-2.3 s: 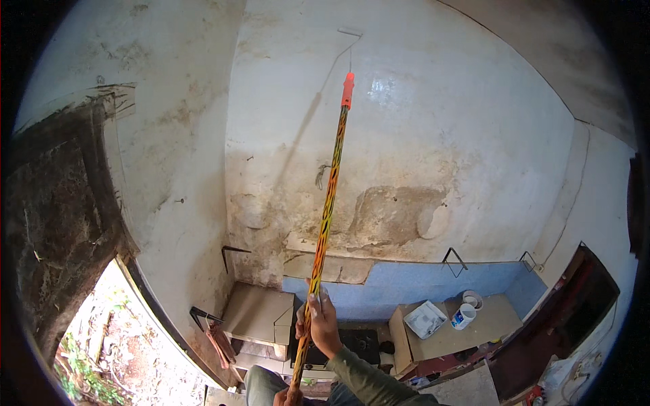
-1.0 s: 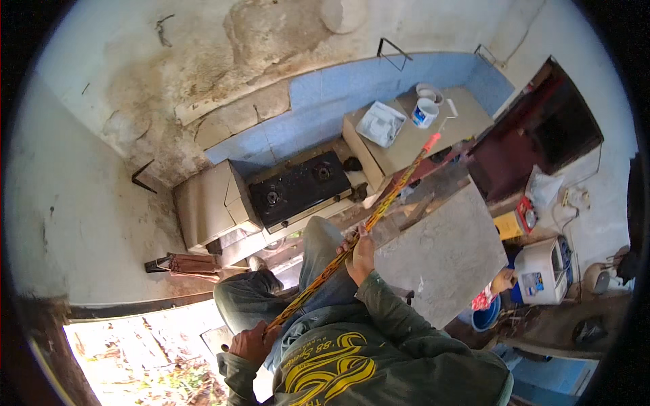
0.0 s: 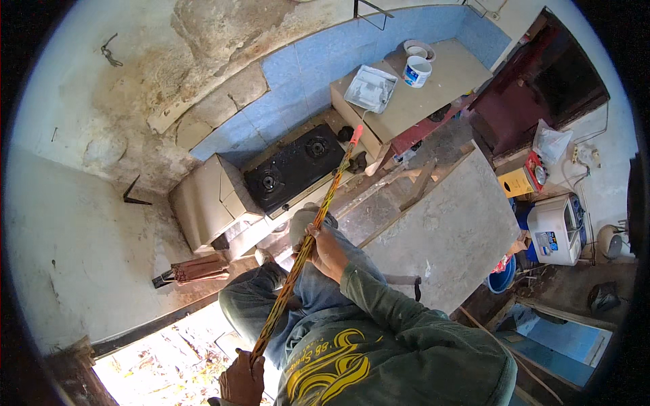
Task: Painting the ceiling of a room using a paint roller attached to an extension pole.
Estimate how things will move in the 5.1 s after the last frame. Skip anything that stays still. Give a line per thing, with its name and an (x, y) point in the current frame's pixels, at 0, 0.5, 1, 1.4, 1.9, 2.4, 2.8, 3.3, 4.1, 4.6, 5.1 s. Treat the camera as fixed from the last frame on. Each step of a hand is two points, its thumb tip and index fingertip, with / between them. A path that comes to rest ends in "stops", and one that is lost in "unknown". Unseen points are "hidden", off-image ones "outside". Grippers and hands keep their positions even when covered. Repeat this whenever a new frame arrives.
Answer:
paint roller on yellow patterned extension pole: (321, 215) (323, 210) (336, 180) (336, 181) (327, 215) (338, 196) (344, 179) (321, 215) (334, 175) (319, 206) (313, 211)
left hand: (258, 361)/(252, 362) (263, 353)/(257, 349) (290, 301)/(279, 294) (286, 313)/(276, 301) (272, 358)/(264, 347) (293, 327)/(280, 313) (305, 300)/(292, 287) (261, 359)/(257, 348) (292, 294)/(280, 282) (264, 347)/(258, 336) (262, 346)/(252, 333)
right hand: (311, 226)/(309, 232) (320, 215)/(311, 223) (335, 177)/(330, 185) (332, 183)/(326, 191) (321, 222)/(316, 228) (336, 196)/(329, 205) (342, 176)/(337, 184) (315, 223)/(310, 229) (331, 172)/(328, 181) (316, 207)/(312, 217) (311, 210)/(307, 220)

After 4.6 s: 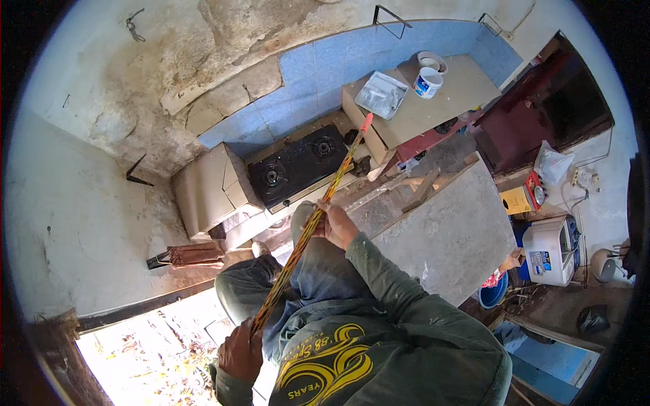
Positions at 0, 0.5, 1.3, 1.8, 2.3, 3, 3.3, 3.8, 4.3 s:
paint roller on yellow patterned extension pole: (327, 198) (320, 203) (334, 176) (310, 205) (315, 191) (327, 153) (318, 182) (300, 197) (283, 182)
left hand: (260, 334)/(254, 321) (257, 333)/(248, 319) (276, 297)/(269, 285) (245, 335)/(240, 323) (250, 319)/(241, 300) (267, 257)/(259, 247) (248, 306)/(240, 290) (229, 327)/(223, 312) (200, 295)/(194, 287)
right hand: (322, 200)/(317, 209) (317, 203)/(312, 212) (331, 176)/(328, 185) (308, 206)/(302, 215) (313, 192)/(307, 201) (326, 151)/(323, 160) (319, 182)/(315, 191) (299, 199)/(293, 208) (282, 180)/(279, 191)

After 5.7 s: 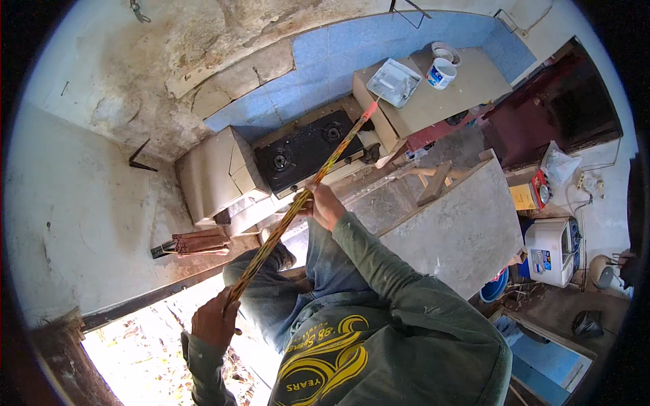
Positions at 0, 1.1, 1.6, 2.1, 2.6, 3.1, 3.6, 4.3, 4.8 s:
paint roller on yellow patterned extension pole: (317, 180) (352, 148) (351, 152) (327, 177) (333, 182) (344, 155) (332, 175) (347, 180) (370, 210)
left hand: (237, 304)/(232, 291) (291, 247)/(281, 237) (291, 254)/(280, 246) (245, 298)/(237, 286) (258, 299)/(251, 291) (270, 255)/(260, 253) (244, 300)/(235, 292) (247, 342)/(235, 332) (266, 352)/(260, 357)
right hand: (311, 178)/(306, 188) (348, 145)/(342, 153) (347, 148)/(342, 157) (323, 173)/(317, 185) (326, 178)/(321, 187) (339, 150)/(334, 158) (325, 173)/(319, 182) (350, 163)/(344, 169) (398, 156)/(392, 171)

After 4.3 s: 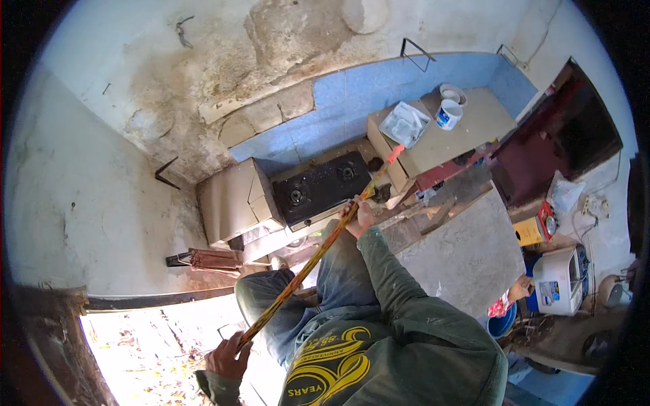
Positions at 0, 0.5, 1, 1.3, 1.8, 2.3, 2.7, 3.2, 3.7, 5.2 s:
paint roller on yellow patterned extension pole: (354, 207) (373, 230) (350, 199) (244, 208) (198, 225) (188, 216) (178, 209) (178, 205) (184, 199) (172, 180)
left hand: (251, 346)/(240, 335) (267, 362)/(260, 367) (284, 359)/(279, 359) (289, 372)/(287, 371) (282, 362)/(286, 356) (266, 336)/(265, 328) (262, 337)/(260, 326) (260, 333)/(265, 326) (262, 329)/(265, 321) (269, 347)/(286, 346)
right hand: (359, 195)/(353, 201) (400, 186)/(395, 200) (379, 163)/(356, 181) (223, 254)/(214, 266) (193, 259)/(196, 265) (190, 253)/(189, 253) (192, 248)/(190, 250) (190, 244)/(189, 246) (200, 246)/(194, 239) (208, 271)/(204, 258)

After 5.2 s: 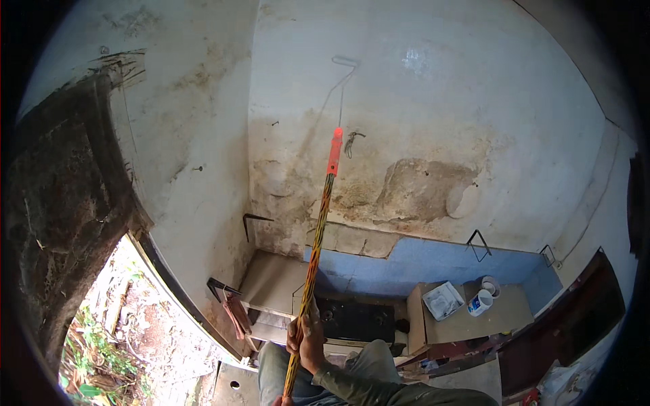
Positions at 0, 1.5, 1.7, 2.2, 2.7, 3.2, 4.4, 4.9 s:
paint roller on yellow patterned extension pole: (318, 242) (329, 184) (319, 212) (314, 250) (319, 261) (326, 251) (341, 195) (325, 246)
left hand: (286, 398)/outside (299, 335)/(304, 342) (292, 368)/(292, 364) outside outside outside (310, 346)/(306, 345) (285, 397)/(293, 404)
right hand: (306, 315)/(300, 305) (322, 221)/(316, 230) (309, 261)/(302, 272) (298, 328)/(309, 309) (296, 344)/(311, 322) (307, 327)/(304, 330) (326, 222)/(327, 225) (299, 319)/(305, 304)

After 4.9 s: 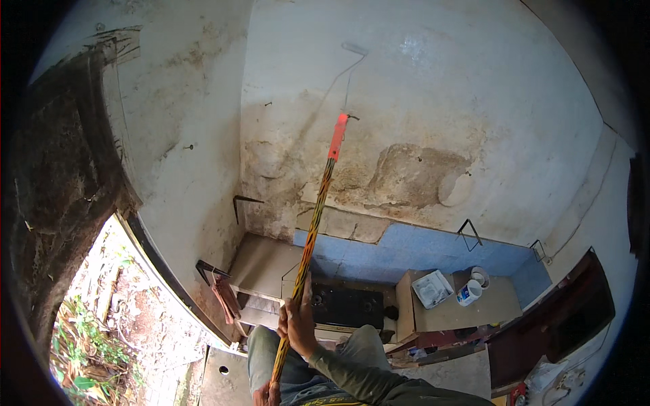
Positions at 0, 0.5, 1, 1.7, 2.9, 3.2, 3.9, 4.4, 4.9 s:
paint roller on yellow patterned extension pole: (314, 227) (313, 244) (331, 213) (294, 245) (311, 188) (314, 147) (309, 176) (300, 230) (301, 237)
left hand: (274, 383)/(282, 391) (273, 400)/(277, 398) (284, 360)/(285, 367) (266, 405)/outside (280, 354)/(287, 365) (284, 318)/(292, 335) (278, 338)/(286, 349) (273, 387)/(281, 393) (274, 395)/(278, 393)
right hand: (287, 302)/(294, 287) (284, 322)/(294, 305) (309, 261)/(309, 256) (286, 297)/(277, 311) (303, 219)/(300, 209) (312, 164)/(319, 150) (301, 203)/(295, 212) (290, 274)/(285, 286) (292, 286)/(284, 292)

